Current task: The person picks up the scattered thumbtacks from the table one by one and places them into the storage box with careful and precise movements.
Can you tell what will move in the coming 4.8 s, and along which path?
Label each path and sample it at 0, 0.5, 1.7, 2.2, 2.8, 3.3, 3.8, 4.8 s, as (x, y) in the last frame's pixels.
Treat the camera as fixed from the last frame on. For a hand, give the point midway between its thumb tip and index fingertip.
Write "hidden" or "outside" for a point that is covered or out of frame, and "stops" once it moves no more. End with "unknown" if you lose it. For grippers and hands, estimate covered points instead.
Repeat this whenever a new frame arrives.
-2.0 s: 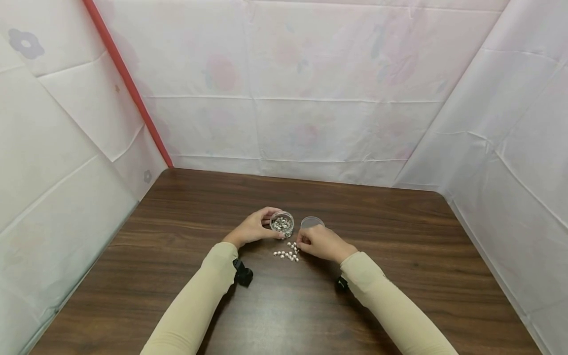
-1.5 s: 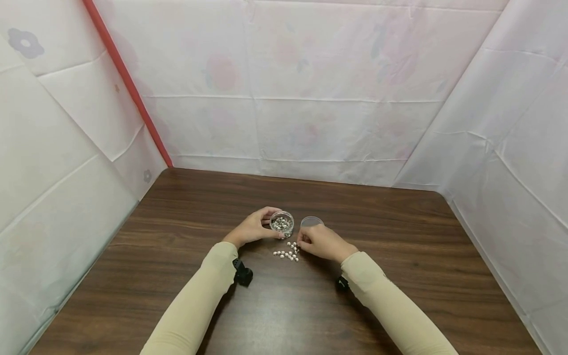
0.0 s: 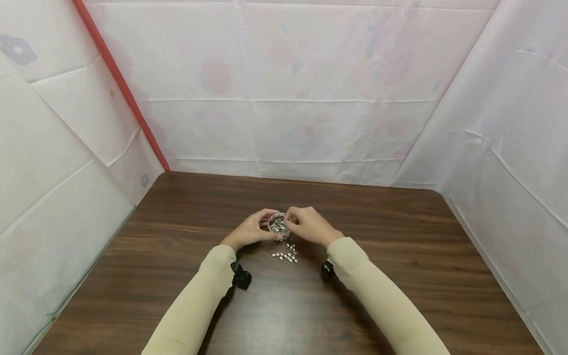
right hand: (277, 223) (276, 221) (282, 227) (286, 236) (288, 249) (289, 253) unknown

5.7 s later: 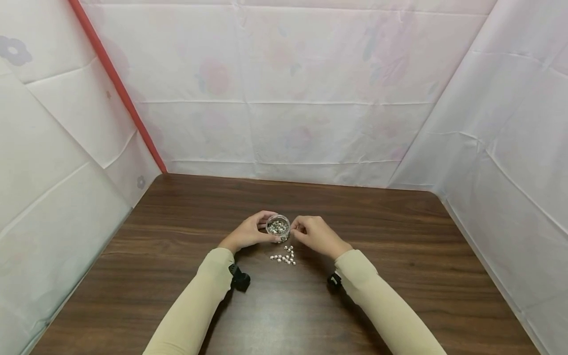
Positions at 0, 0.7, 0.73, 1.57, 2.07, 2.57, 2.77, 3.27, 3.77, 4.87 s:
silver thumbtack: (291, 232) (285, 222) (285, 222) hidden hidden hidden hidden hidden hidden hidden
right hand: (284, 232) (278, 224) (278, 224) (278, 226) (283, 239) (285, 244) stops

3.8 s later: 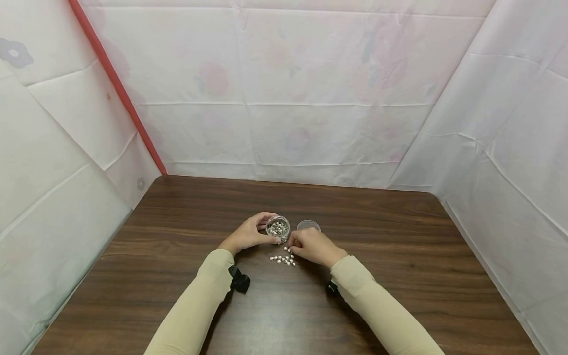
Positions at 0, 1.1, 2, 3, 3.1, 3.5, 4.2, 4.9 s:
silver thumbtack: (290, 248) (291, 246) (287, 231) (281, 225) (281, 225) hidden hidden hidden
right hand: (283, 248) (285, 246) (281, 233) (274, 227) (273, 227) (275, 232) (283, 242) (285, 252)

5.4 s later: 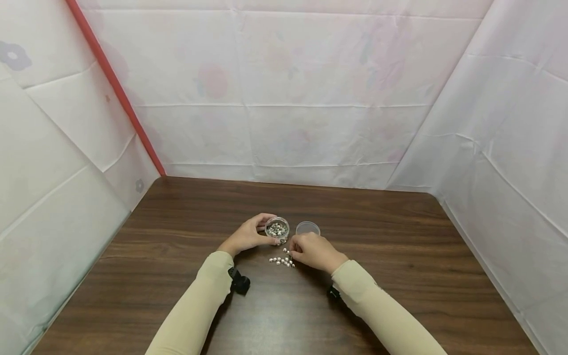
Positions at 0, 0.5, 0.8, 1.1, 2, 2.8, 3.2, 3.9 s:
silver thumbtack: (290, 253) (290, 254) (290, 252) (291, 252) (290, 241) (284, 229) (284, 229) hidden
right hand: (284, 254) (284, 254) (285, 253) (285, 252) (284, 241) (277, 231) (276, 230) (276, 238)

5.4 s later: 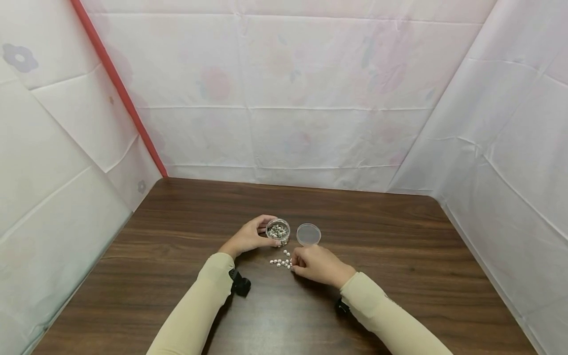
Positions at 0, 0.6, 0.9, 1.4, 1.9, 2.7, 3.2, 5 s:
silver thumbtack: (292, 267) (292, 268) (294, 268) (296, 266) (297, 251) (287, 233) (283, 230) hidden
right hand: (286, 269) (286, 270) (288, 270) (288, 267) (289, 252) (279, 234) (276, 232) (284, 261)

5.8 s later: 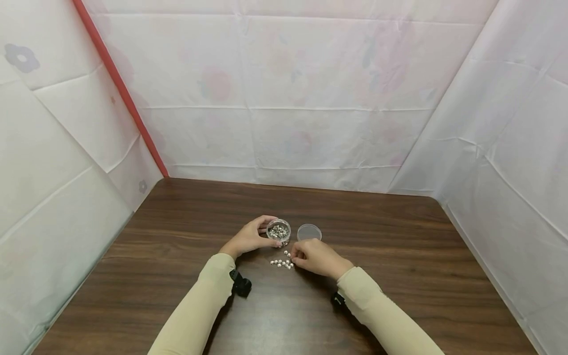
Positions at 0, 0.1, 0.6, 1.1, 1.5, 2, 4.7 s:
silver thumbtack: (292, 259) (292, 259) (292, 257) (290, 244) (289, 233) (286, 227) hidden
right hand: (286, 261) (286, 260) (286, 258) (283, 245) (281, 233) (279, 229) (282, 254)

